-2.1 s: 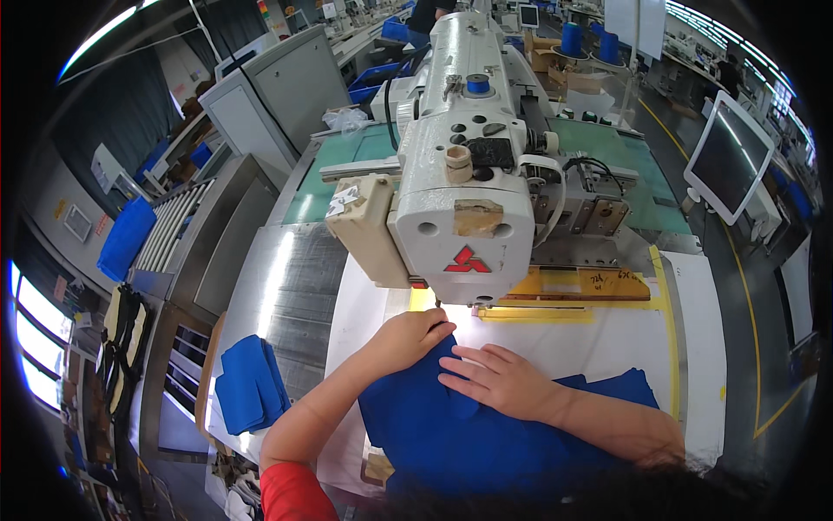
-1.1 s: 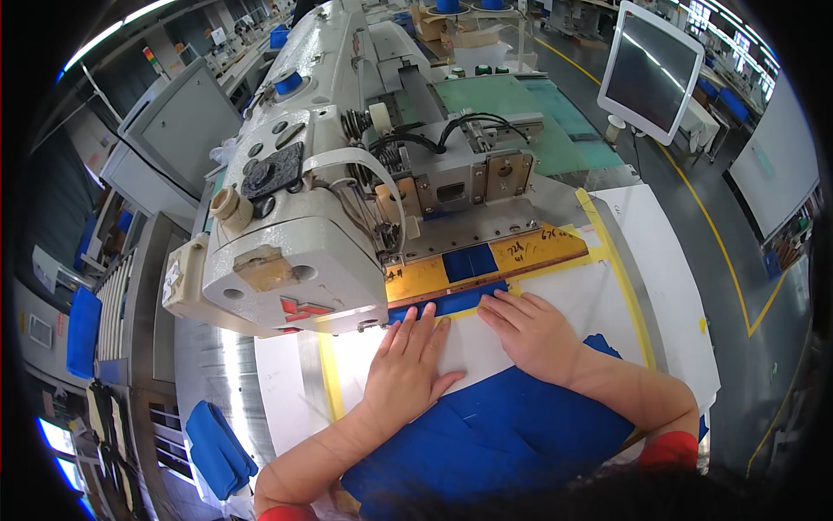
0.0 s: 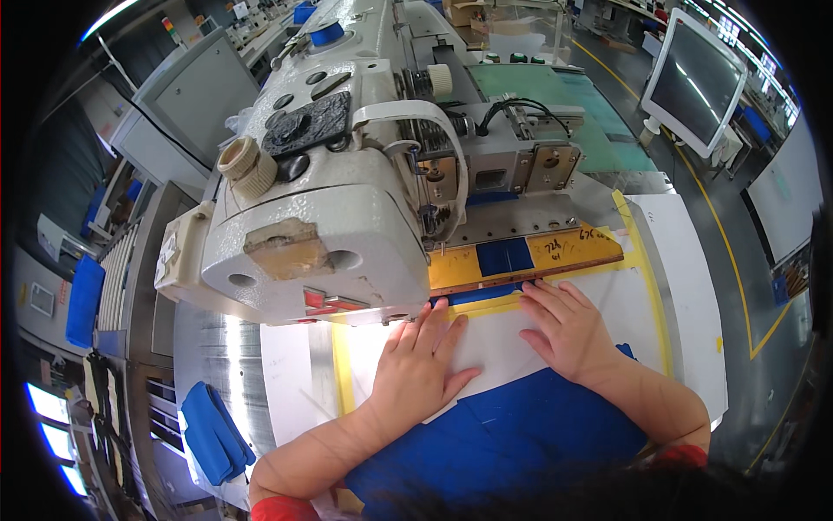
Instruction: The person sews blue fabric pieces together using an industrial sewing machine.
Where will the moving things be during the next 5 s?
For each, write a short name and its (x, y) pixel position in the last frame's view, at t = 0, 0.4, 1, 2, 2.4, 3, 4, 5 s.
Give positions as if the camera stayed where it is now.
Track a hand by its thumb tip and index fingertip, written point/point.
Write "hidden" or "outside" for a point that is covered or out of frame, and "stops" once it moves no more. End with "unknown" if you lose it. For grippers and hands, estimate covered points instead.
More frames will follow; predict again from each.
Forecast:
large blue fabric panel: (521, 423) (521, 423) (521, 423) (521, 423) (487, 439) (456, 432) (487, 373) (488, 370)
left hand: (473, 369)/(459, 318) (471, 367)/(455, 317) (461, 366)/(444, 320) (463, 364)/(445, 318) (446, 428)/(434, 402) (424, 410)/(419, 380) (440, 356)/(438, 313) (439, 361)/(440, 317)
right hand: (522, 335)/(526, 301) (522, 334)/(521, 300) (523, 335)/(524, 302) (526, 328)/(525, 297) (493, 420)/(490, 407) (466, 408)/(462, 385) (522, 334)/(521, 307) (518, 336)/(522, 308)

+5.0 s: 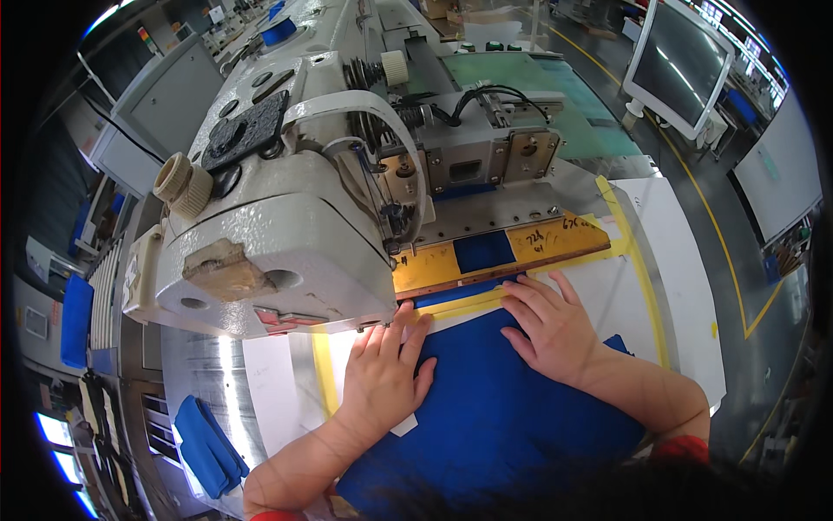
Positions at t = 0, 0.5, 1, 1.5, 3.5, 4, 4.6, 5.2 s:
large blue fabric panel: (476, 369) (477, 368) (471, 398) (471, 354) (458, 351) (458, 350) (458, 351) (467, 355)
left hand: (426, 361)/(424, 316) (431, 361)/(423, 317) (441, 374)/(439, 351) (439, 369)/(427, 331) (444, 371)/(426, 323) (441, 372)/(424, 325) (441, 369)/(422, 320) (438, 362)/(420, 320)
right hand: (507, 331)/(508, 302) (510, 330)/(507, 300) (489, 367)/(490, 346) (462, 312)/(470, 295) (480, 348)/(475, 305) (484, 347)/(477, 303) (483, 346)/(475, 304) (483, 349)/(479, 312)

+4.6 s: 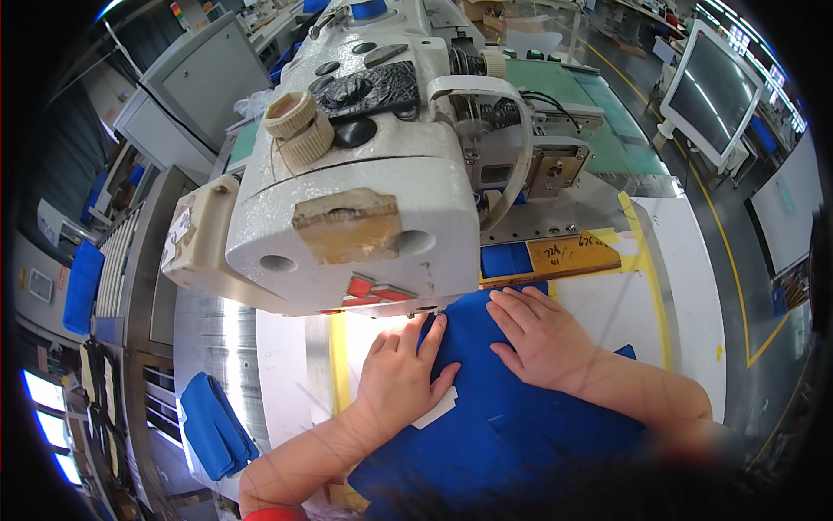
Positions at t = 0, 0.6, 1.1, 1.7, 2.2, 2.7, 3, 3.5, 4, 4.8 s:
large blue fabric panel: (474, 349) (474, 354) (489, 355) (458, 334) (454, 335) (454, 338) (453, 339) (453, 339) (451, 338) (450, 325)
left hand: (453, 366)/(440, 315) (451, 359)/(439, 315) (453, 351)/(439, 314) (527, 359)/(525, 311) (528, 355)/(526, 310) unknown
right hand: (497, 347)/(493, 305) (496, 350)/(495, 313) (530, 346)/(526, 308) (542, 283)/(544, 278) (538, 288)/(537, 281) (549, 321)/(542, 303) (549, 322)/(542, 304) (548, 324)/(540, 306) (540, 323)/(538, 309) (500, 408)/(489, 377)

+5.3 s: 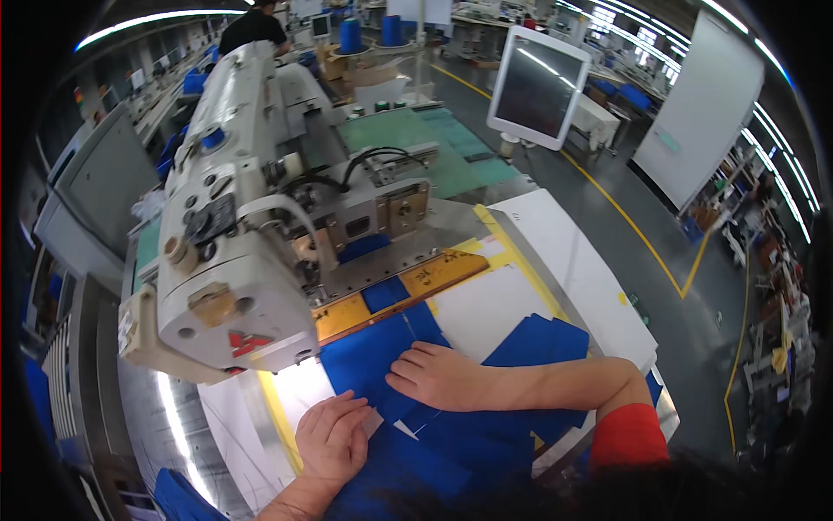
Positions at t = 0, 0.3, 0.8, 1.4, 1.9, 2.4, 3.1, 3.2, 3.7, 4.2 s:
small blue fabric piece with slit: (383, 296) (356, 345) (699, 299) hidden hidden hidden hidden hidden hidden hidden
large blue fabric panel: (380, 357) (417, 344) (696, 311) hidden hidden hidden hidden hidden hidden hidden
second small blue fabric piece with slit: (180, 498) (180, 498) (180, 498) (180, 498) (180, 498) (194, 503) (262, 448) (277, 451) (270, 433) (362, 351)
left hand: (359, 422)/(366, 409) (343, 433)/(351, 423) (336, 397)/(347, 394) (348, 420)/(357, 410) (294, 468)/(291, 451) (176, 477)/(176, 485) (268, 413)/(252, 395) (279, 419)/(269, 406) (264, 380)/(256, 378) (364, 426)/(356, 395)
right hand: (410, 383)/(399, 370) (485, 344)/(468, 314) (712, 334)/(713, 316) (657, 328)/(659, 328) (359, 416)/(364, 410) (355, 414)/(359, 408) (358, 418)/(362, 413) (364, 422)/(356, 415) (313, 411)/(303, 405) (413, 332)/(400, 319)

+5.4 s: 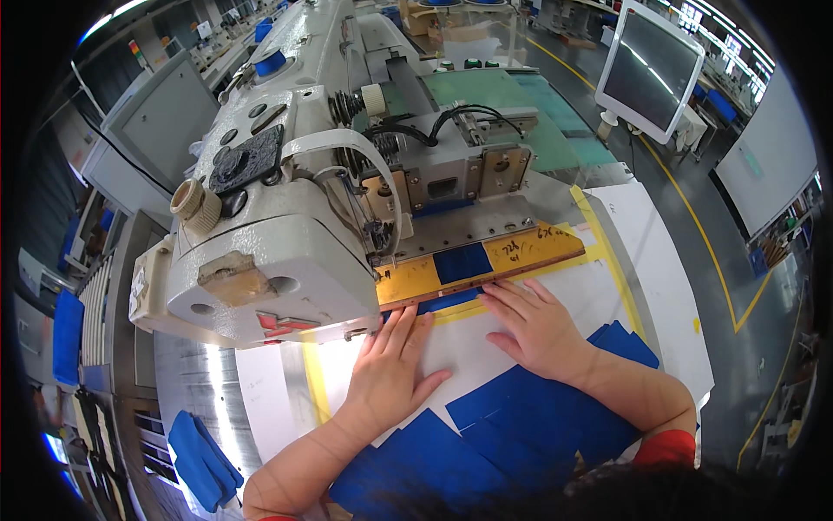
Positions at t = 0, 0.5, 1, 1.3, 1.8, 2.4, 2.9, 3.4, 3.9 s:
second large blue fabric panel: (419, 466) (419, 466) (419, 466) (419, 466) (419, 466) (437, 469) (443, 414) (464, 361) (466, 360)
left hand: (447, 371)/(425, 312) (447, 377)/(423, 319) (439, 374)/(415, 322) (437, 374)/(416, 322) (432, 374)/(414, 327) (409, 355)/(413, 336) (406, 410)/(406, 420) (428, 377)/(411, 333) (427, 377)/(412, 334)
right hand: (491, 338)/(486, 296) (495, 340)/(493, 300) (490, 339)/(490, 300) (493, 339)/(489, 301) (491, 342)/(486, 315) (440, 444)/(437, 429) (452, 391)/(455, 381) (445, 309)/(448, 293) (453, 300)/(456, 288)

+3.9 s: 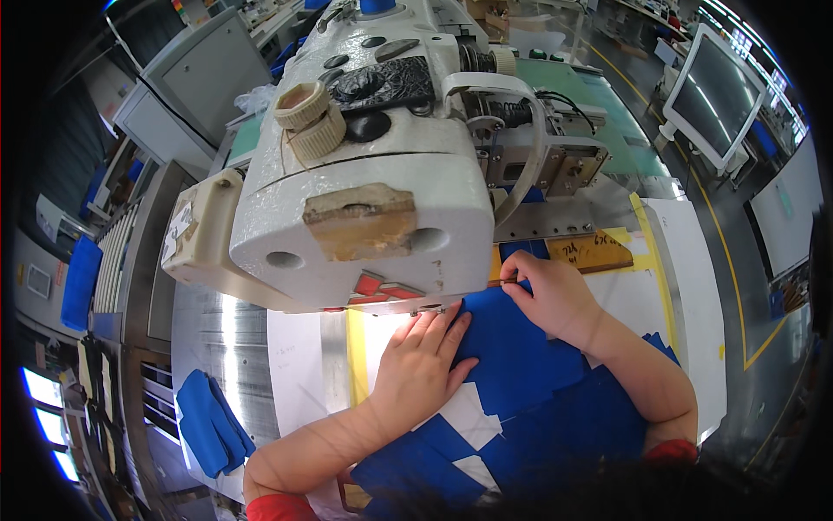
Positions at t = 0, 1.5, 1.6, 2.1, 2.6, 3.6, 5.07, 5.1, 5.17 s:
second large blue fabric panel: (510, 349) (498, 366) (494, 367) (496, 362) (495, 351) (493, 350) (495, 338) stops
left hand: (469, 362)/(463, 316) (466, 358)/(462, 309) (463, 359)/(459, 309) (469, 360)/(462, 309) (472, 362)/(463, 311) (469, 360)/(460, 311) (544, 340)/(541, 326) stops
right hand: (507, 286)/(512, 276) (481, 340)/(476, 301) (480, 342)/(474, 303) (489, 343)/(486, 302) (508, 342)/(508, 299) (508, 343)/(506, 300) (562, 338)/(555, 326) (564, 333)/(558, 321) (565, 322)/(560, 313)

